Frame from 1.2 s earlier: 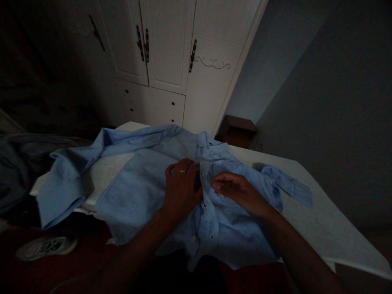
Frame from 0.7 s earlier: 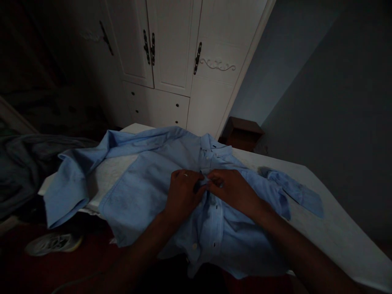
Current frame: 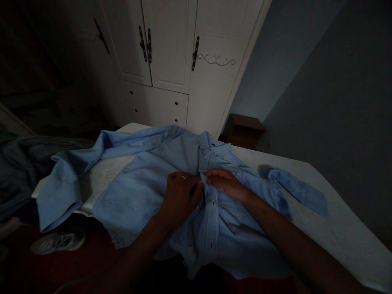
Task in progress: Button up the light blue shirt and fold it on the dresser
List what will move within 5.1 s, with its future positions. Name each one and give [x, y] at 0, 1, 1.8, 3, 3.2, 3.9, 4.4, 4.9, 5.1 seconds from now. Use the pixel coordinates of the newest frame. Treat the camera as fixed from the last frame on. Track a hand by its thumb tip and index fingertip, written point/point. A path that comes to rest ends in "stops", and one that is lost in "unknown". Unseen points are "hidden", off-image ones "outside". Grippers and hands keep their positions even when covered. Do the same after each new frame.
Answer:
left hand: [202, 185]/[203, 183] [199, 184]/[200, 186] [196, 183]/[201, 184] [199, 185]/[205, 183] [203, 188]/[203, 182] [199, 182]/[201, 183] [210, 182]/[203, 173] [205, 165]/[207, 160] [206, 167]/[209, 162]
right hand: [206, 182]/[205, 183] [205, 181]/[202, 183] [204, 182]/[203, 186] [204, 187]/[201, 186] [203, 189]/[202, 187] [207, 180]/[207, 181] [227, 183]/[226, 181] [227, 179]/[228, 181] [220, 164]/[221, 166]

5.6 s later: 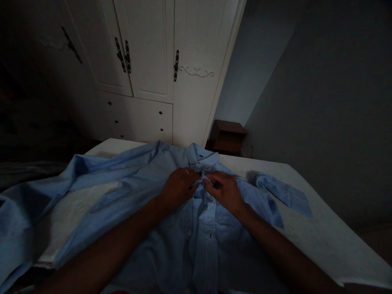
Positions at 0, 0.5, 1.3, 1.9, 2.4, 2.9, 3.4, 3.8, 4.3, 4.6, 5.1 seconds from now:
left hand: [198, 184]/[199, 181] [202, 186]/[198, 180] [198, 181]/[200, 185] [201, 183]/[191, 191] [198, 178]/[197, 173] [201, 182]/[205, 177] [204, 182]/[205, 179] [206, 180]/[207, 180] [206, 179]/[208, 179] [206, 180]/[209, 180] [207, 183]/[208, 180]
right hand: [204, 181]/[204, 184] [204, 182]/[204, 187] [202, 179]/[204, 184] [221, 179]/[222, 180] [211, 203]/[220, 201] [200, 183]/[204, 180] [207, 180]/[207, 184] [211, 179]/[210, 185] [210, 181]/[212, 187] [208, 180]/[211, 186] [208, 181]/[203, 174]

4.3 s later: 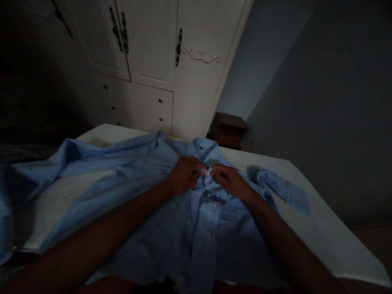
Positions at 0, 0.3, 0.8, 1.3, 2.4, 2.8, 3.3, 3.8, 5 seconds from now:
right hand: [210, 174]/[212, 179] [209, 173]/[211, 178] [208, 174]/[203, 166] [208, 171]/[206, 173] [197, 179]/[202, 175] [206, 169]/[205, 173] [210, 166]/[209, 168] stops

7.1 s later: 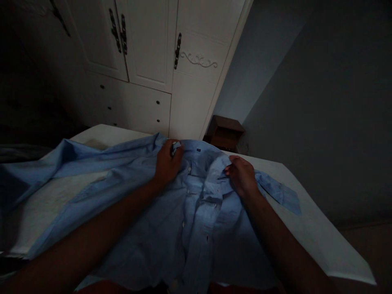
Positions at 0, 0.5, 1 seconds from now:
left hand: [181, 147]/[181, 146] [146, 134]/[141, 127] [173, 175]/[160, 149]
right hand: [229, 158]/[229, 161] [261, 151]/[261, 156] [231, 161]/[226, 162]

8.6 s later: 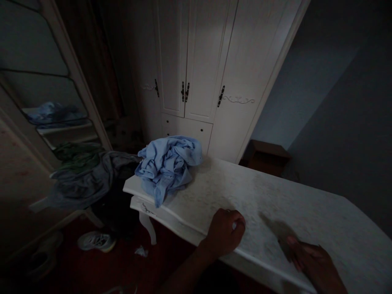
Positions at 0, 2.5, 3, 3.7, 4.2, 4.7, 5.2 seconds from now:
light blue button-up shirt: [168, 163] [208, 163] [236, 224] [222, 218] [224, 211] stops
right hand: [285, 236]/[299, 268] outside [299, 160]/[303, 161] [303, 209]/[284, 194] [301, 191]/[297, 191] [317, 186]/[308, 177] [319, 212]/[319, 212]

